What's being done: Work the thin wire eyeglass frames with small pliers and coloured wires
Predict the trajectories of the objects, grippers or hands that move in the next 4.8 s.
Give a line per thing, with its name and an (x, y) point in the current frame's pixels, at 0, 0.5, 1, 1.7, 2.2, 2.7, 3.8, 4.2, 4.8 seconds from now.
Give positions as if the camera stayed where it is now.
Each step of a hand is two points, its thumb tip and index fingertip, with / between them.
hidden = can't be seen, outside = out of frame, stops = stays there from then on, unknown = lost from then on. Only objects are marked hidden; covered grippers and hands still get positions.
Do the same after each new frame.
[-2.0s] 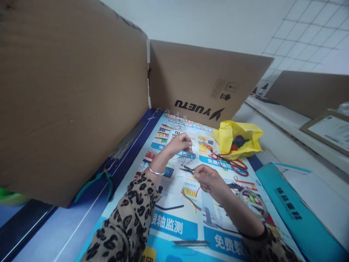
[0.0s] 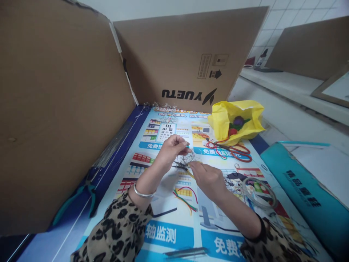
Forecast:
thin wire frame bundle with coloured ties: (187, 156) (187, 158) (185, 161) (184, 161) (184, 161) (185, 165) (184, 168) stops
short yellow wire: (188, 166) (189, 167) (188, 169) (196, 169) (199, 167) (202, 169) (200, 176) stops
left hand: (189, 143)/(185, 145) (185, 152)/(182, 147) (181, 170)/(181, 158) (177, 169)/(176, 172) (175, 164)/(174, 169) (172, 162)/(171, 167) (170, 161)/(171, 167) (172, 163)/(169, 163) (169, 167)/(176, 162)

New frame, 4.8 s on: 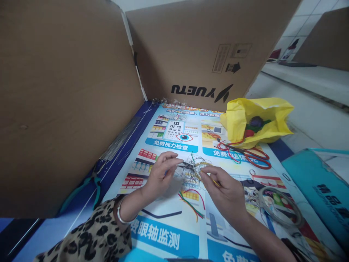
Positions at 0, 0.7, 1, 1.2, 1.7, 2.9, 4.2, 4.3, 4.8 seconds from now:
short yellow wire: (212, 179) (212, 180) (212, 180) (211, 180) (211, 182) (207, 186) (207, 183) (207, 182) (212, 179)
left hand: (175, 167)/(184, 162) (177, 172)/(189, 166) (178, 173)/(188, 166) (179, 172)/(188, 167) (188, 164)/(188, 157) (185, 163)/(189, 162) (185, 163)/(186, 159) (184, 163)/(186, 159) (182, 182)/(180, 180)
right hand: (204, 173)/(202, 172) (204, 174)/(201, 173) (204, 174)/(201, 173) (203, 175)/(200, 175) (201, 177)/(199, 175) (198, 180)/(196, 180) (199, 179)/(197, 177) (200, 177)/(198, 176) (203, 174)/(202, 173)

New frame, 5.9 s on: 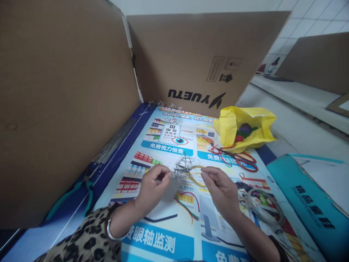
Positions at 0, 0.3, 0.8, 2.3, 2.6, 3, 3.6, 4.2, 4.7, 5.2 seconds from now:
short yellow wire: (201, 169) (196, 171) (187, 175) hidden hidden hidden (192, 174) (191, 178) (190, 177) hidden
left hand: (169, 173)/(169, 178) (167, 171)/(168, 175) (167, 170)/(168, 174) (170, 173)/(171, 177) (171, 176)/(173, 180) (168, 172)/(170, 176) (166, 168)/(167, 167) (173, 181)/(182, 169) (178, 182)/(182, 176) (183, 191)/(186, 186)
right hand: (204, 175)/(202, 172) (204, 182)/(199, 178) (185, 175)/(185, 173) (183, 173)/(182, 171) (178, 167)/(180, 166) (188, 170)/(187, 170) (192, 176)/(191, 177) (194, 179)/(194, 182) stops

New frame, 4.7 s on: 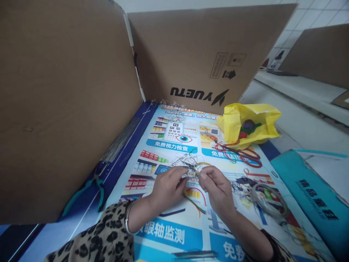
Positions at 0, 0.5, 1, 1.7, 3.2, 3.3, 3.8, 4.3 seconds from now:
thin wire frame bundle with coloured ties: (189, 166) (186, 168) (187, 169) (189, 170) (195, 178) (195, 179) (197, 180) (198, 181)
short yellow wire: (197, 173) hidden hidden hidden (226, 191) (226, 192) (229, 193) (231, 194)
left hand: (186, 179)/(189, 172) (191, 187)/(194, 182) (179, 176)/(181, 170) (174, 170)/(176, 163) (174, 164)/(176, 170) (175, 165)/(177, 169) (177, 167)/(182, 172) (180, 176)/(177, 167)
right hand: (202, 174)/(201, 178) (203, 174)/(203, 178) (204, 175)/(204, 179) (206, 175)/(205, 179) (212, 166)/(215, 172) (212, 166)/(214, 173) (214, 167)/(217, 174) (215, 169)/(218, 174)

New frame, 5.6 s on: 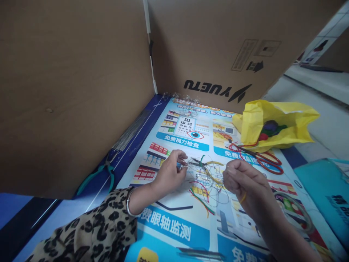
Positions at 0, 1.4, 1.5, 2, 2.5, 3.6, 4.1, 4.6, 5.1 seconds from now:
thin wire frame bundle with coloured ties: (208, 180) (209, 181) (208, 181) (210, 184) (212, 188) (212, 186) (212, 185) (212, 183) (213, 171)
short yellow wire: (243, 196) (243, 196) (243, 196) (242, 195) (243, 195) (249, 193) (252, 197) (253, 195) (258, 183)
left hand: (184, 167)/(186, 157) (183, 167)/(192, 167) (186, 169)/(192, 168) (191, 172)/(190, 163) (193, 176)/(186, 177) (194, 173)/(190, 168) (189, 172)/(188, 166) (187, 169)/(189, 164) (194, 165)/(192, 164)
right hand: (229, 167)/(231, 176) (228, 167)/(232, 174) (228, 167)/(231, 175) (228, 167)/(231, 174) (230, 166)/(232, 174) (233, 165)/(238, 173) (233, 169)/(237, 176) (233, 167)/(236, 175) (239, 150)/(248, 162)

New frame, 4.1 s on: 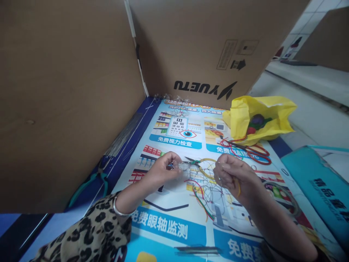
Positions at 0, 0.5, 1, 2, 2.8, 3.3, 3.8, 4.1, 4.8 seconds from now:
thin wire frame bundle with coloured ties: (203, 181) (203, 179) (202, 168) (237, 137) (239, 149) (243, 154) (252, 166) (252, 168) (259, 175)
short yellow wire: (239, 188) (239, 187) (242, 175) (289, 157) (324, 172) (333, 176) (347, 182) stops
left hand: (182, 171)/(180, 165) (179, 169)/(181, 163) (184, 164)/(183, 163) (198, 138)/(202, 135) (193, 136)/(190, 137) (199, 139)/(196, 142) (199, 141)/(197, 143) (200, 141)/(197, 144) (198, 143)/(196, 145)
right hand: (221, 164)/(225, 170) (220, 162)/(224, 169) (223, 146)/(232, 156) (273, 114)/(281, 122) (309, 121)/(313, 132) (321, 123)/(323, 137) (334, 133)/(332, 144) (331, 135)/(331, 146) (332, 142)/(329, 154)

